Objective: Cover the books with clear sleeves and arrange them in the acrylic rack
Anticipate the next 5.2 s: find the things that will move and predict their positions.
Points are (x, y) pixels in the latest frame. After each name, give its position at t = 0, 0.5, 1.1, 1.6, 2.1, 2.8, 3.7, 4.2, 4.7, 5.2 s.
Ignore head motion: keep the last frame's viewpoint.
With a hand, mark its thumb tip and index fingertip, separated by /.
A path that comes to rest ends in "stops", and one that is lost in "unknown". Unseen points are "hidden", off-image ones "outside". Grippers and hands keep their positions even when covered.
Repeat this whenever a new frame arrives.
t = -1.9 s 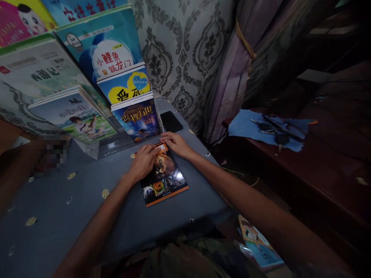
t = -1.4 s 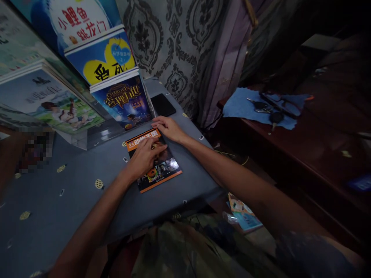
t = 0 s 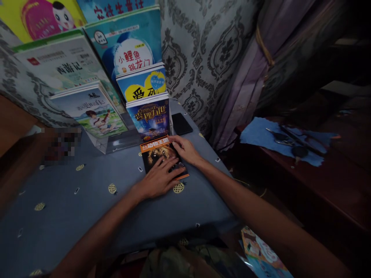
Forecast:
black and orange book with lion cover: (163, 160) (163, 160) (162, 162) (163, 162) (161, 161) (159, 162) (153, 173) (154, 174) (148, 175) (143, 173)
left hand: (180, 182)/(185, 170) (152, 159)/(154, 151) (152, 159)/(154, 151) (152, 159)/(152, 150) (161, 174)/(166, 166) (147, 162)/(144, 150) (141, 157)/(142, 151) (140, 157)/(142, 150) (167, 168)/(164, 157) (163, 171)/(161, 166)
right hand: (172, 142)/(166, 139) (149, 184)/(141, 182) (186, 190)/(173, 184) (192, 185)/(180, 179) (192, 184)/(181, 179) (168, 164)/(163, 154) (169, 160)/(166, 155) (169, 159)/(167, 152) (178, 153)/(173, 146) (176, 154)/(169, 148)

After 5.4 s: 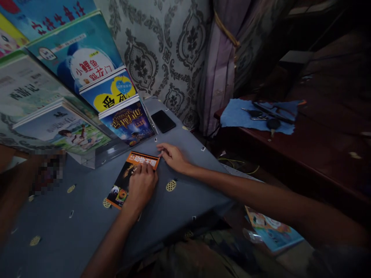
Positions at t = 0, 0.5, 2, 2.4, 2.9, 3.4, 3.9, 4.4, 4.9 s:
left hand: (154, 170)/(151, 169) (152, 169)/(152, 170) (146, 177)/(146, 167) (148, 201)/(148, 187) (143, 198)/(148, 189) (144, 198)/(147, 189) (125, 172)/(125, 163) (115, 167)/(113, 160) (110, 169)/(113, 166)
right hand: (162, 151)/(154, 148) (163, 151)/(156, 147) (143, 162)/(137, 154) (143, 163)/(137, 156) (145, 176)/(136, 162) (150, 197)/(135, 168) (143, 188)/(134, 167) (136, 175)/(132, 163) (135, 167)/(136, 149)

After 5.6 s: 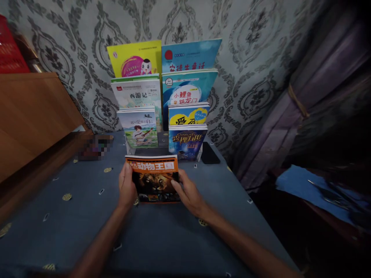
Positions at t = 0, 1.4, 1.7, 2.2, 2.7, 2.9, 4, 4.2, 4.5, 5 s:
black and orange book with lion cover: (155, 182) (141, 183) (141, 170) (140, 153) (144, 142) stops
left hand: (131, 162)/(136, 161) (131, 177)/(133, 171) (130, 167)/(131, 161) (129, 152)/(130, 148) (129, 144)/(130, 143) (130, 144)/(130, 143) (128, 143)/(129, 140) (129, 143)/(128, 137) (129, 143)/(127, 135) (132, 144)/(123, 131)
right hand: (172, 180)/(167, 171) (163, 182)/(153, 175) (158, 170)/(149, 164) (157, 155)/(153, 149) (158, 144)/(155, 143) (158, 144)/(155, 142) (161, 150)/(156, 148) (160, 150)/(157, 148) (159, 151)/(156, 148) (158, 152)/(155, 147)

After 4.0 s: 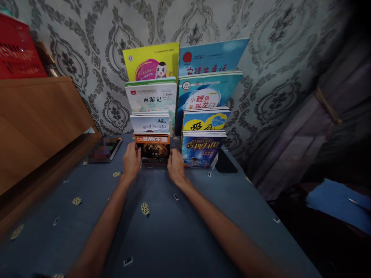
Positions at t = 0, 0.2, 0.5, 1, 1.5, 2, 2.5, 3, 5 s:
left hand: (138, 148)/(139, 145) (139, 148)/(138, 141) (139, 148)/(138, 139) (142, 149)/(134, 136) (143, 150)/(139, 134) (143, 150)/(140, 135) (141, 148)/(139, 134) (129, 140)/(130, 136) unknown
right hand: (172, 156)/(167, 153) (171, 156)/(167, 153) (170, 157)/(167, 153) (168, 158)/(166, 153) (168, 158)/(168, 147) (161, 161)/(157, 150) (162, 160)/(156, 150) (162, 160)/(156, 153) (149, 180)/(142, 179)

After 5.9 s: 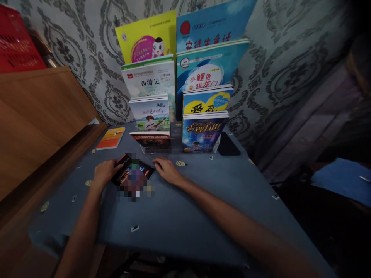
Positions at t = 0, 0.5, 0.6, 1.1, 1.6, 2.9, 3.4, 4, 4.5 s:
black and red book with landmarks cover: (133, 174) (174, 184) (181, 185) (188, 187) (187, 188) (194, 188) stops
left hand: (122, 164)/(117, 166) (156, 177)/(150, 179) (163, 179)/(158, 182) (181, 182)/(185, 178) (180, 181)/(183, 179) (183, 189)/(180, 191) (179, 171)/(179, 166) stops
right hand: (156, 164)/(151, 164) (183, 173)/(178, 171) (188, 177)/(183, 175) (189, 186)/(182, 178) (192, 184)/(188, 175) (213, 174)/(208, 174) (209, 171)/(202, 167) (207, 172)/(200, 167) (212, 216)/(204, 198)

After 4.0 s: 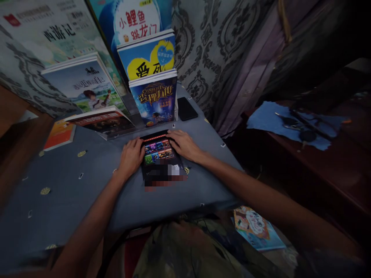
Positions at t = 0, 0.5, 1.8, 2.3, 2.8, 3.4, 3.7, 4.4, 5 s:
black and red book with landmarks cover: (162, 157) (161, 158) (172, 162) (167, 154) (160, 158) (161, 158) (160, 157) stops
left hand: (144, 146)/(145, 142) (143, 147)/(145, 142) (124, 144)/(134, 150) (144, 151)/(141, 145) (140, 149)/(136, 143) (142, 149)/(142, 142) (142, 147)/(144, 141) (166, 142)/(169, 134) (176, 169)/(184, 163)
right hand: (170, 141)/(164, 137) (176, 177)/(169, 165) (184, 181)/(172, 169) (177, 165)/(167, 162) (149, 187)/(145, 187) (151, 142)/(147, 136) (162, 135)/(156, 130) (166, 125)/(159, 122) (165, 129)/(158, 125)

